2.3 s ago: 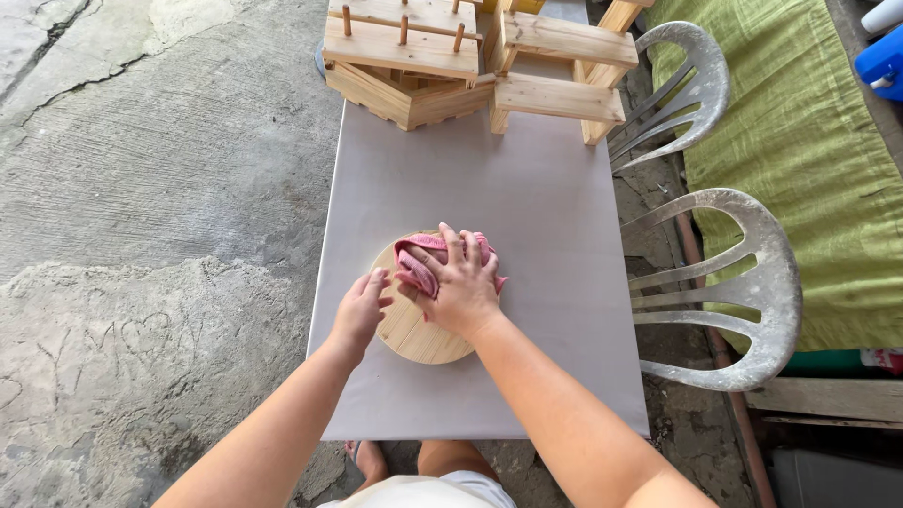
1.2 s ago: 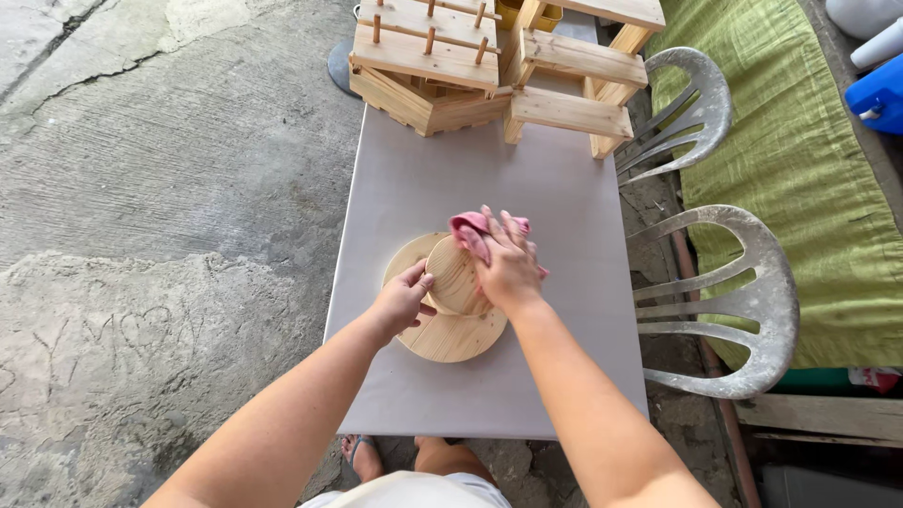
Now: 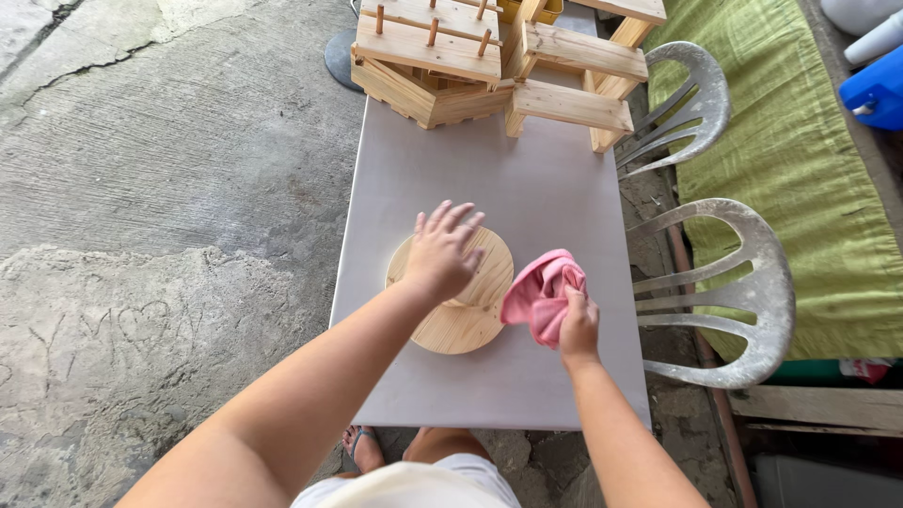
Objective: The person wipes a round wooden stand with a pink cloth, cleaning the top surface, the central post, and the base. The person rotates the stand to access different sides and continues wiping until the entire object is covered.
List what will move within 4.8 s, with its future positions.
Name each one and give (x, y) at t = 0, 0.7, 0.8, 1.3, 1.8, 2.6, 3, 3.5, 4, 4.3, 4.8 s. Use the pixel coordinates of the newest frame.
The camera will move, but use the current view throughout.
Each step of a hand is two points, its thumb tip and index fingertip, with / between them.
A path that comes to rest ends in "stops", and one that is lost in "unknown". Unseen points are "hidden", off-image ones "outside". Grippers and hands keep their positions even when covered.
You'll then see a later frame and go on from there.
round wooden pedestal stand: (450, 288) (464, 277) (463, 277) (469, 278) (469, 278) (468, 273) (468, 276) (474, 270) (460, 268) stops
pink cloth: (543, 295) (498, 299) (503, 276) (482, 345) (503, 245) (498, 297) (547, 276) (539, 293) (491, 258) (485, 230) (495, 250)
left hand: (478, 250)/(475, 213) (509, 255)/(497, 214) (508, 255)/(497, 214) (511, 253)/(499, 213) (508, 254)/(499, 213) (512, 255)/(498, 211) (513, 299)/(490, 220) (489, 290)/(513, 217) (496, 237)/(464, 207) stops
right hand: (569, 285)/(553, 276) (475, 303)/(487, 265) (473, 288)/(485, 247) (472, 361)/(466, 333) (485, 255)/(488, 228) (495, 312)/(486, 301) (561, 264)/(552, 260) (554, 276)/(540, 275) (464, 294)/(469, 248) (461, 253)/(465, 220) (473, 267)/(477, 231)

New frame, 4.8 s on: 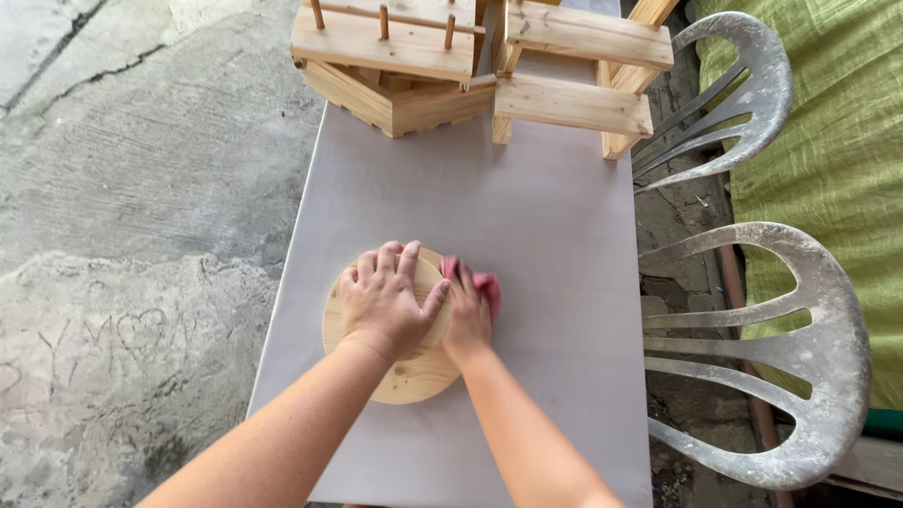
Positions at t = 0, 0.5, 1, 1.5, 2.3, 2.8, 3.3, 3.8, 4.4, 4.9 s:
round wooden pedestal stand: (397, 322) (408, 330) (407, 335) (407, 335) (404, 328) (400, 324) (416, 310) (410, 304) (429, 307) (424, 304)
pink cloth: (471, 288) (489, 288) (469, 378) (455, 260) (462, 261) (480, 327) (489, 258) (493, 322) (476, 233) (470, 359)
left hand: (449, 290)/(412, 246) (440, 368)/(468, 278) (474, 335)/(417, 250) (465, 342)/(422, 255) (464, 338)/(427, 248) (460, 335)/(432, 240) (460, 341)/(453, 245) (477, 319)/(462, 238) (478, 328)/(491, 259) (452, 271)/(439, 227)
right hand: (443, 308)/(449, 265) (468, 303)/(470, 275) (454, 400)/(454, 363) (425, 279)/(420, 250) (425, 272)/(431, 240) (448, 347)/(449, 322) (438, 272)/(450, 240) (455, 343)/(461, 317) (447, 260)/(451, 234) (461, 382)/(447, 360)

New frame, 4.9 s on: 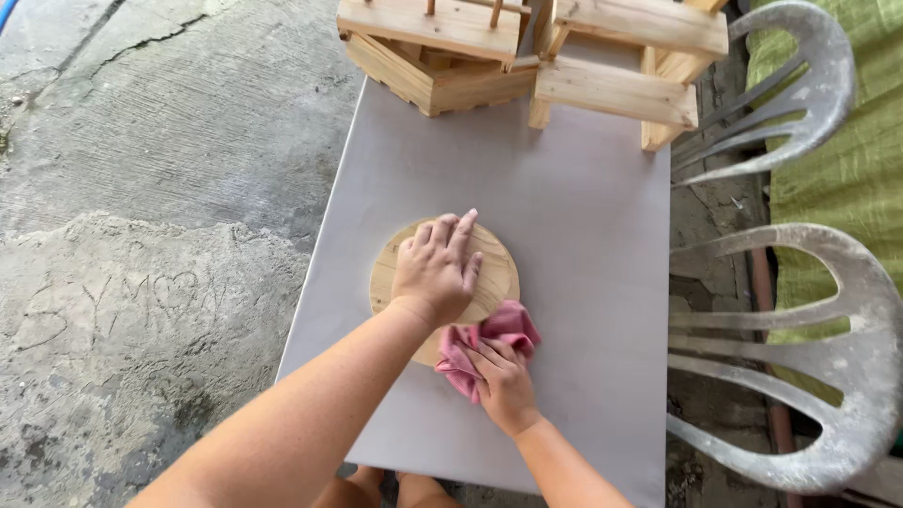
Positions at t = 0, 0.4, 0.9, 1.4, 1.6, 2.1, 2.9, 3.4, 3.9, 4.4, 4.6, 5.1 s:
pink cloth: (485, 347) (467, 349) (511, 237) (527, 283) (504, 324) (448, 372) (440, 375) (406, 335) (395, 324) (395, 336) (410, 296) (404, 307)
left hand: (476, 256)/(466, 212) (476, 265)/(466, 219) (480, 263)/(469, 219) (481, 261)/(470, 219) (482, 262)/(469, 219) (412, 240)/(418, 214) (361, 338)/(389, 273) (350, 352)/(389, 278) stops
right hand: (475, 370)/(462, 347) (436, 347)/(429, 330) (502, 251)/(489, 234) (477, 296)/(479, 279) (474, 331)/(474, 327) (438, 362)/(431, 344) (430, 381)/(436, 345) (396, 342)/(415, 305) (372, 320)/(406, 294) (369, 345)/(411, 308) (401, 308)/(430, 278) (400, 317)/(426, 281)

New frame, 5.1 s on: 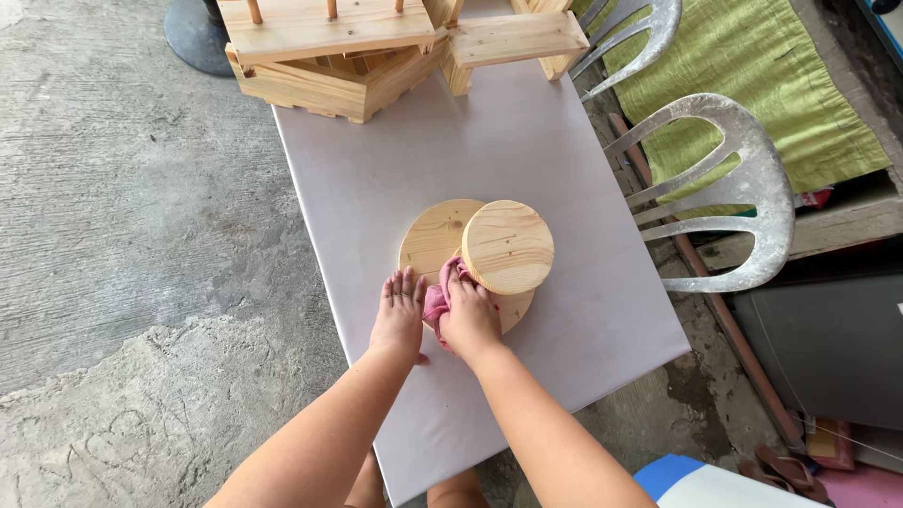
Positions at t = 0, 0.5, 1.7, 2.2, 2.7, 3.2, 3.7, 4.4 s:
pink cloth: (449, 296) (448, 300) (492, 306) (420, 270) (421, 263) (437, 285) (512, 303) (514, 294)
left hand: (421, 366)/(418, 277) (456, 358)/(418, 281) (460, 327)/(408, 270) (451, 329)/(414, 287) (468, 342)/(407, 282) (441, 321)/(401, 267) (464, 331)/(417, 268) (432, 299)/(400, 261)
right hand: (450, 306)/(453, 266) (450, 306)/(449, 274) (484, 321)/(464, 290) (404, 287)/(408, 242) (407, 273)/(414, 226) (439, 302)/(426, 272) (521, 314)/(506, 296) (506, 315)/(508, 278)

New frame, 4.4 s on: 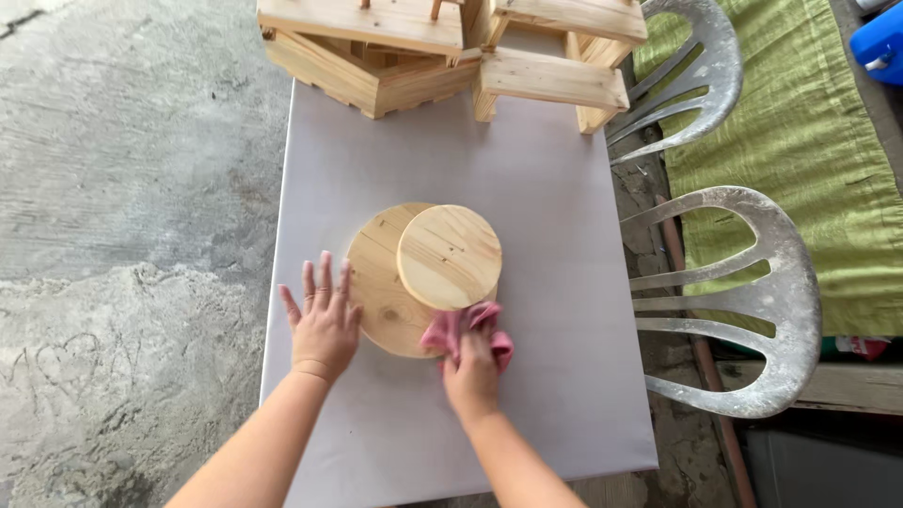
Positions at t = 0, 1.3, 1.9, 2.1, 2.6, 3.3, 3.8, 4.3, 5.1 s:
round wooden pedestal stand: (426, 274) (436, 304) (429, 297) (429, 289) (414, 289) (435, 300) (411, 241) (409, 258) (442, 263)
pink cloth: (466, 336) (524, 216) (656, 281) (540, 279) (487, 303) (466, 346) (547, 324) (528, 198) (574, 354)
left hand: (372, 309)/(347, 256) (448, 274)/(451, 234) (441, 272)/(436, 228) (456, 263)/(449, 221) (401, 233)/(431, 206) (255, 279)/(324, 251) (396, 341)/(395, 266) (433, 356)/(376, 268) (369, 334)/(402, 302)
right hand: (450, 355)/(464, 317) (502, 218)/(489, 202) (699, 278)/(673, 273) (512, 330)/(504, 303) (508, 276)/(476, 214) (487, 292)/(479, 246) (618, 308)/(613, 270) (463, 253)/(450, 208) (498, 351)/(493, 346)

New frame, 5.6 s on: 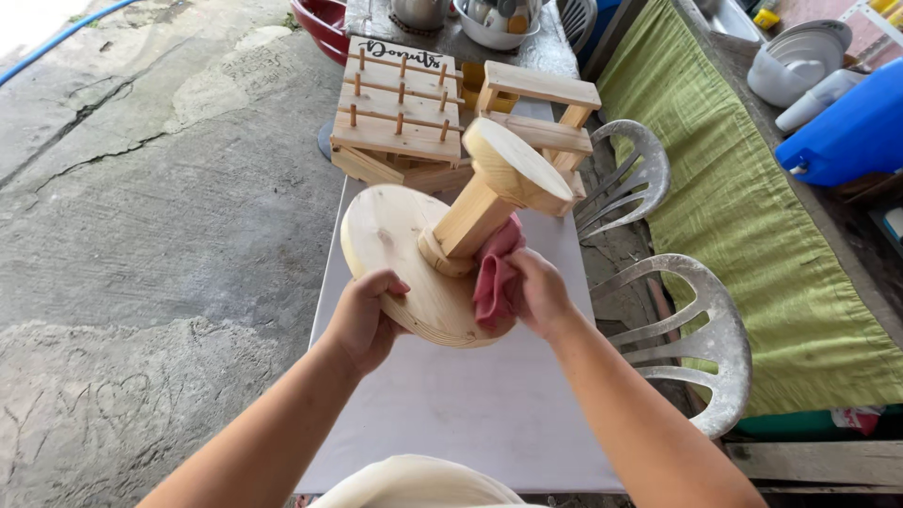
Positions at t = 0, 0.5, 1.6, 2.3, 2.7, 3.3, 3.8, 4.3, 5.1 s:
round wooden pedestal stand: (454, 237) (418, 210) (439, 245) (453, 266) (417, 280) (426, 302) (436, 299) (438, 299) (433, 311)
pink cloth: (497, 274) (478, 212) (438, 350) (453, 381) (588, 285) (430, 313) (461, 258) (474, 272) (440, 306)
left hand: (399, 282)/(415, 268) (415, 281)/(381, 231) (330, 249)/(364, 247) (383, 259)/(416, 247) (353, 271)/(379, 263) (368, 297)/(395, 298) (388, 305)/(388, 300) (389, 304)/(389, 300) (377, 290)/(379, 289)
right hand: (512, 248)/(499, 248) (468, 242)/(466, 220) (446, 246)/(446, 239) (516, 335)/(510, 327) (619, 244)/(597, 234) (419, 312)/(432, 254) (441, 263)/(446, 232) (466, 282)/(466, 249) (406, 328)/(399, 279)

